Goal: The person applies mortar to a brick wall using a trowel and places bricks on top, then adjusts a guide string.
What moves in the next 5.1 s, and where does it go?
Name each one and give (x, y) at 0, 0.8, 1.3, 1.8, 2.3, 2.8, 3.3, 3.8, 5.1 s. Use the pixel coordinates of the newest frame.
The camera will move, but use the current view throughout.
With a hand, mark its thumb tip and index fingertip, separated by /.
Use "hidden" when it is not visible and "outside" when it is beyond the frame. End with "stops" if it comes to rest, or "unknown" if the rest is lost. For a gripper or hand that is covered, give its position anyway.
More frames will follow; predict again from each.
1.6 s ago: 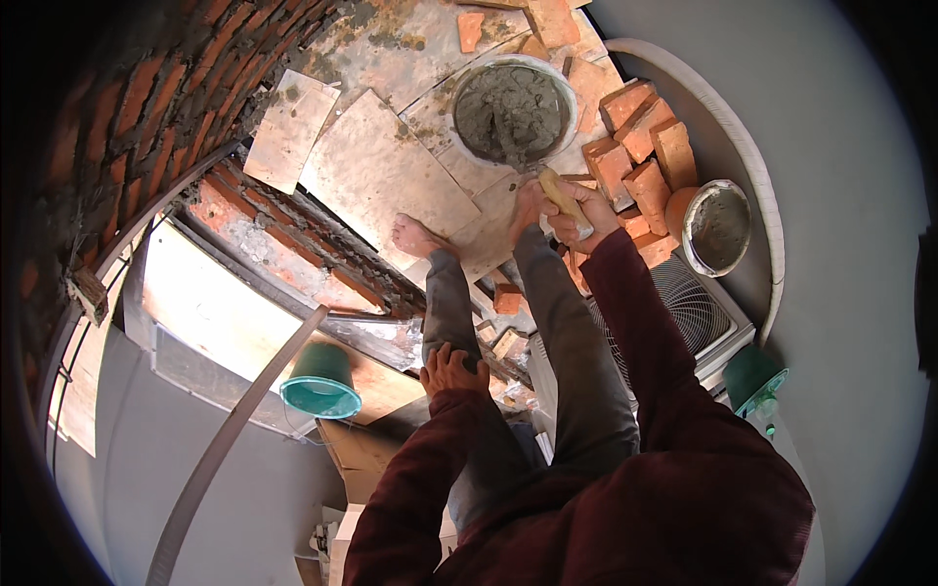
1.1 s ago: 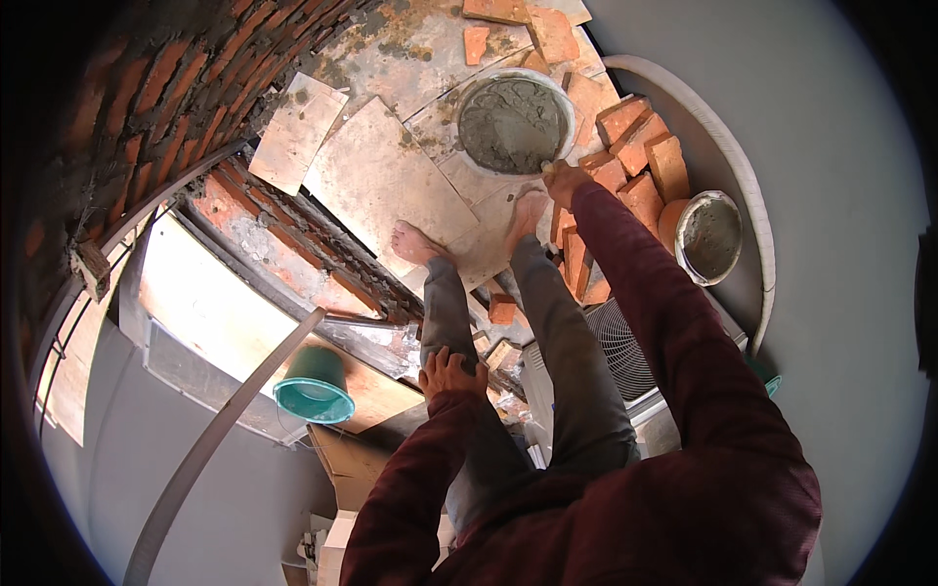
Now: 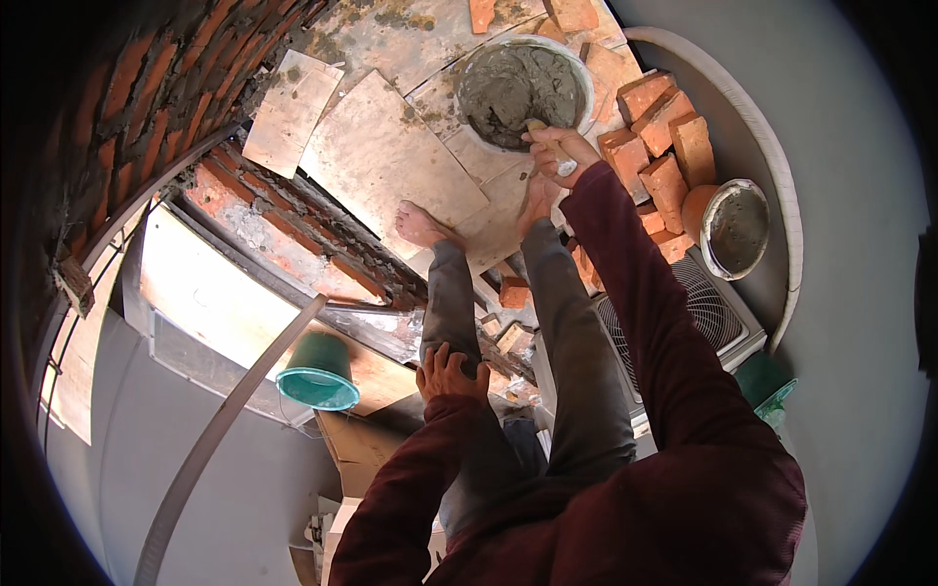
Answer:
mortar trowel with wooden handle: (533, 129) (561, 140) (580, 135) (521, 132) (517, 153) (536, 158) (638, 199) hidden hidden
left hand: (482, 367)/(463, 357) (486, 363)/(465, 351) (486, 362)/(466, 351) (478, 366)/(460, 355) (470, 370)/(454, 359) (466, 360)/(448, 349) (432, 333)/(410, 319) (364, 287)/(356, 282) (246, 235)/(252, 232)
right hand: (536, 132)/(523, 137) (567, 161)/(583, 156) (592, 175)/(605, 156) (515, 164)/(522, 152) (510, 183)/(516, 168) (540, 203)/(547, 185) (665, 273)/(666, 233) unknown

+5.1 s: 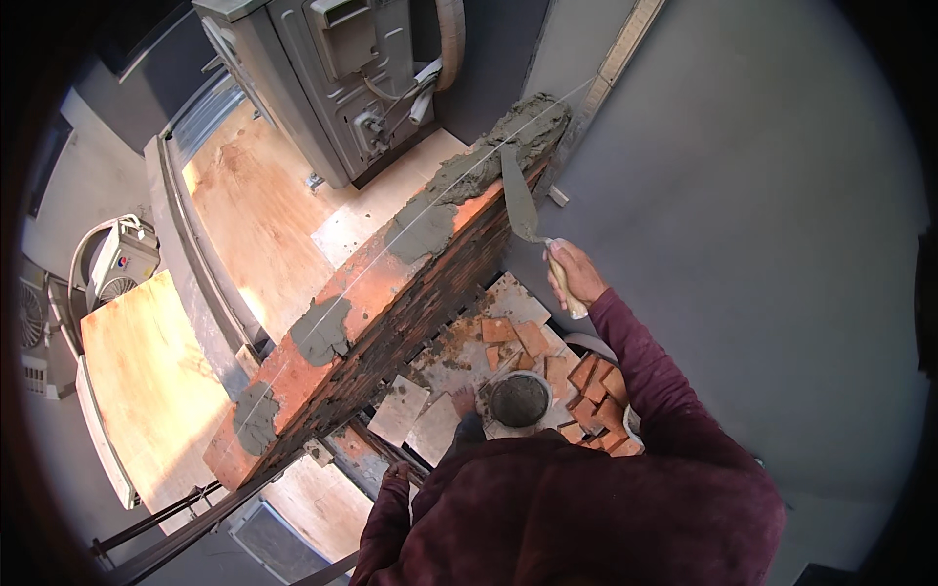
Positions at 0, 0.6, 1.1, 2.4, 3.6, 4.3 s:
mortar trowel with wooden handle: (533, 227) (525, 226) (571, 193) (506, 239) (539, 406) (537, 419)
left hand: (407, 461)/(408, 461) (424, 439)/(424, 439) (421, 447)/(421, 451) (490, 465)/(486, 465) (507, 511)/(499, 501) (499, 509)/(493, 500)
right hand: (553, 244)/(546, 260) (547, 256)/(558, 251) (596, 200)/(598, 220) (529, 273)/(525, 277) (550, 428)/(555, 418) (537, 431)/(544, 426)

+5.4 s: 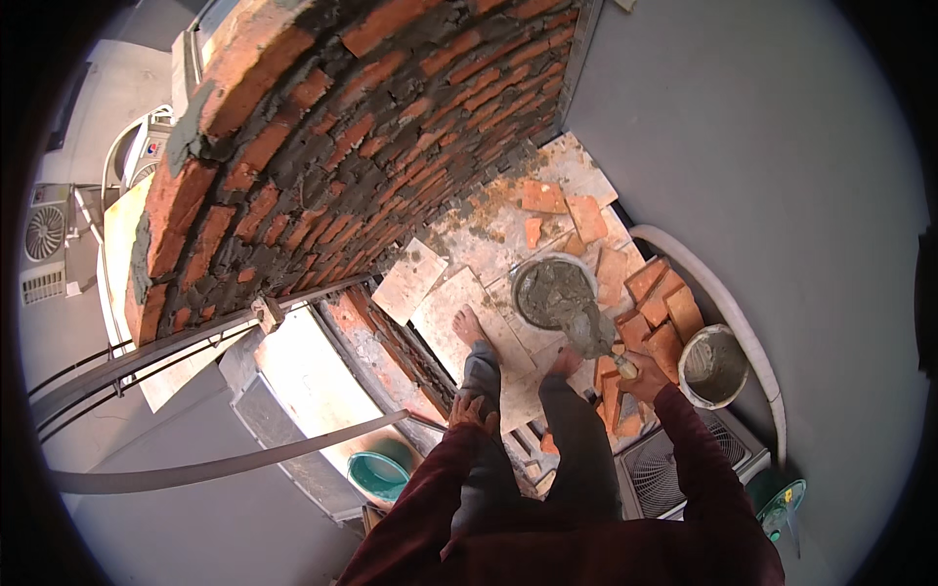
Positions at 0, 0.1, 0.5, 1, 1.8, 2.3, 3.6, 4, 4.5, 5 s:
mortar trowel with wooden handle: (601, 343) (621, 329) outside outside (374, 63) outside outside (290, 5) (300, 45) outside
left hand: (493, 416)/(480, 396) (485, 395)/(471, 378) (452, 384)/(440, 375) (408, 382)/(411, 378) (389, 359)/(396, 357) (412, 333)/(416, 327) (413, 324)/(418, 324) (413, 314)/(418, 314) (409, 322)/(414, 321) (395, 329)/(397, 329)
right hand: (620, 381)/(617, 360) (648, 372)/(640, 348) outside outside (396, 100)/(413, 131) outside unknown

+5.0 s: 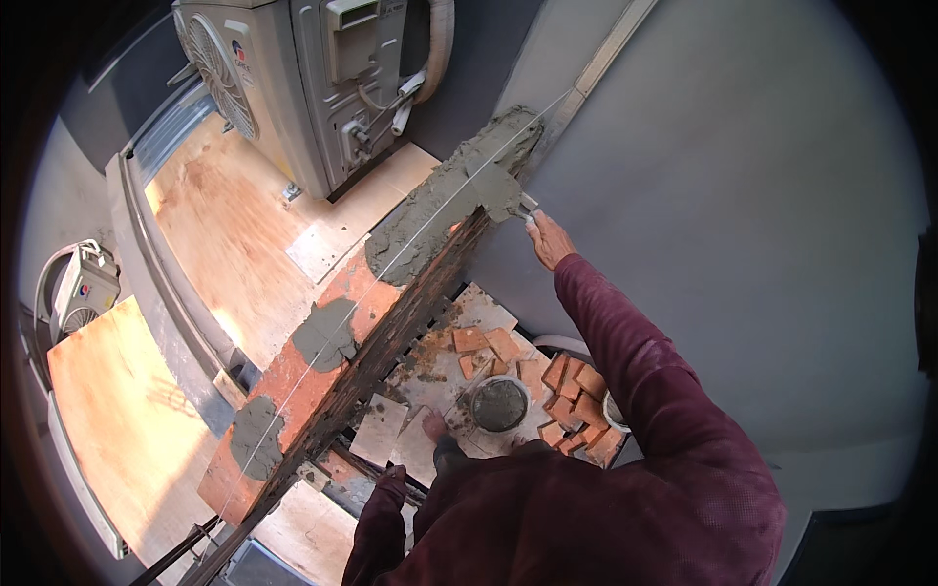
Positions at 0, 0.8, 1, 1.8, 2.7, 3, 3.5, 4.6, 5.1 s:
mortar trowel with wooden handle: (506, 201) (517, 89) (499, 108) (480, 227) (532, 396) (537, 385) (523, 373) (710, 364) (697, 314)
stained orange clay brick: (532, 379) (532, 379) (532, 379) (532, 379) (532, 379) (532, 379) (530, 370) (679, 376) (570, 129)
left hand: (405, 471)/(403, 472) (438, 452)/(439, 450) (435, 436)/(435, 431) (445, 476)/(443, 469) (476, 507)/(467, 490) (477, 502)/(467, 486) (470, 492)/(463, 479) (673, 403)/(627, 350) (634, 161)/(596, 83)
right hand: (526, 225)/(535, 223) (552, 98)/(552, 91) (537, 119)/(537, 112) (582, 298)/(537, 252) (535, 428)/(541, 419) (533, 405)/(542, 397) (518, 391)/(526, 384) (681, 413)/(668, 387) (672, 336)/(642, 331)

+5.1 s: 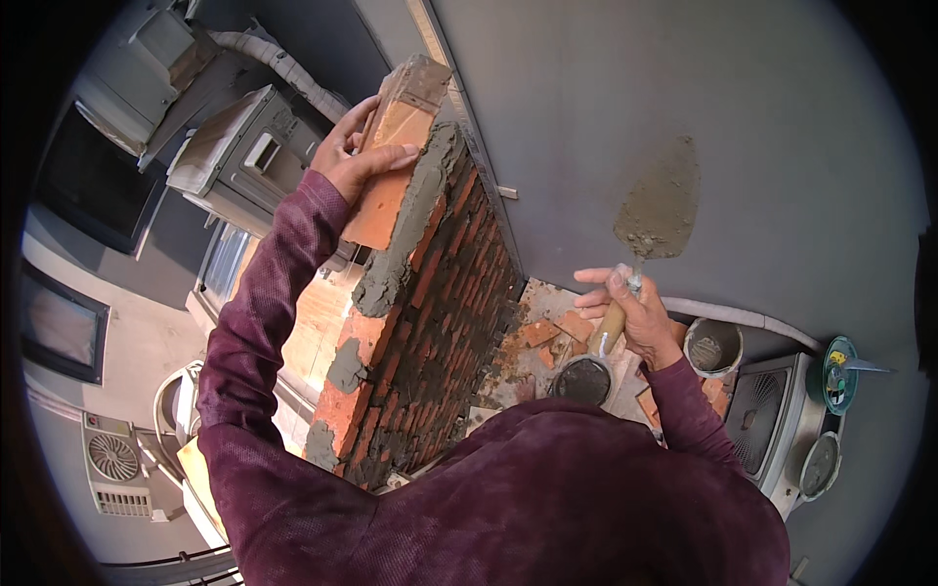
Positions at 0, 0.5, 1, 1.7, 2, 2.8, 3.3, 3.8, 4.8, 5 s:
mortar trowel with wooden handle: (648, 234) (678, 384) (648, 376) (613, 328) (566, 191) (415, 79) (422, 96) (422, 120) (439, 113) (496, 185)
stained orange clay brick: (396, 154) (410, 158) (429, 157) (433, 157) (433, 160) (439, 156) (441, 157) (441, 159) (418, 168) (417, 161)
left hand: (415, 155)/(388, 108) (419, 161)/(402, 131) (442, 167)/(426, 136) (447, 166)/(429, 137) (444, 162)/(426, 134) (438, 183)/(429, 152) (439, 180)/(428, 150) (440, 180)/(427, 148) (415, 184)/(409, 159) (403, 193)/(398, 162)
right hand: (616, 274)/(593, 279) (658, 415)/(661, 415) (633, 411)/(636, 410) (610, 365)/(612, 365) (560, 238)/(560, 240) (411, 100)/(423, 90) (417, 100)/(425, 92) (412, 103)/(419, 94) (459, 55)/(457, 58) (510, 192)/(497, 203)

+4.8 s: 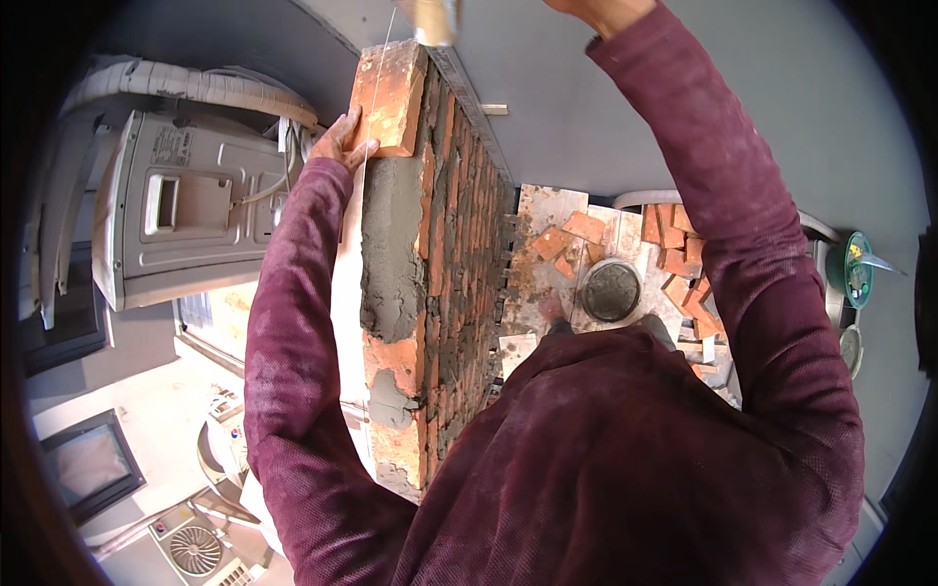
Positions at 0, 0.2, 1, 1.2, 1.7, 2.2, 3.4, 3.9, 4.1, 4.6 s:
mortar trowel with wooden handle: (432, 21) (537, 115) (606, 295) (668, 298) (669, 354) (634, 291) (613, 321) (618, 318) (625, 343) (599, 356)
left hand: (393, 123)/(371, 90) (381, 142)/(359, 100) (246, 110)/(228, 90) (526, 373)/(501, 277) (640, 424)/(607, 403) (614, 408)/(601, 395) (613, 411)/(602, 402) (610, 375)/(599, 366) (647, 296)/(646, 287) (716, 247)/(714, 241)
right hand: outside (563, 125)/(544, 142) (621, 326)/(620, 315) (677, 326)/(676, 315) (668, 375)/(668, 373) (651, 309)/(650, 300) (611, 329)/(615, 336) (629, 326)/(620, 327) (625, 354)/(628, 349) (655, 310)/(655, 306)

